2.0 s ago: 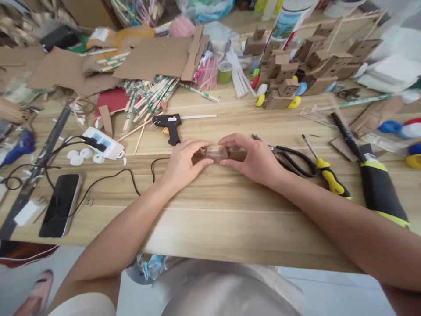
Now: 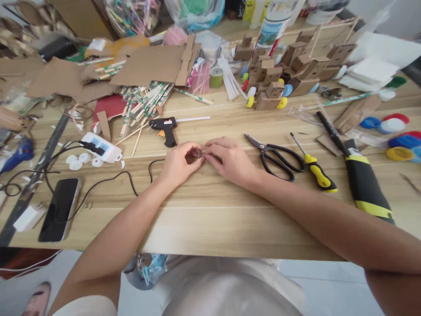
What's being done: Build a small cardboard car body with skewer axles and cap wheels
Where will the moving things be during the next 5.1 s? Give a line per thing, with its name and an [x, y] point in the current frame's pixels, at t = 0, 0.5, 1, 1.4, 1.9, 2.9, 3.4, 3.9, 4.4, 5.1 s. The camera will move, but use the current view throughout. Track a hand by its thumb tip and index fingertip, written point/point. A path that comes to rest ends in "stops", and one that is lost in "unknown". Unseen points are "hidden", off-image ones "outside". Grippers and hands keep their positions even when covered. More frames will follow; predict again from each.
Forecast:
small cardboard and straw assembly: [201, 154] [198, 153] [198, 153] [200, 153] [198, 151] [199, 152] [209, 145] [209, 149] [207, 151] [206, 152]
left hand: [201, 158]/[202, 153] [203, 159]/[200, 153] [202, 158]/[200, 154] [199, 158]/[201, 153] [192, 155]/[200, 149] [193, 156]/[198, 147] [200, 150]/[204, 144] [200, 149]/[203, 154] [199, 150]/[202, 157] [199, 151]/[201, 157]
right hand: [204, 155]/[199, 158] [200, 152]/[196, 157] [202, 154]/[198, 159] [203, 154]/[201, 160] [200, 152]/[198, 158] [202, 152]/[196, 152] [214, 150]/[207, 144] [210, 151]/[204, 149] [209, 153]/[204, 152] [208, 152]/[203, 153]

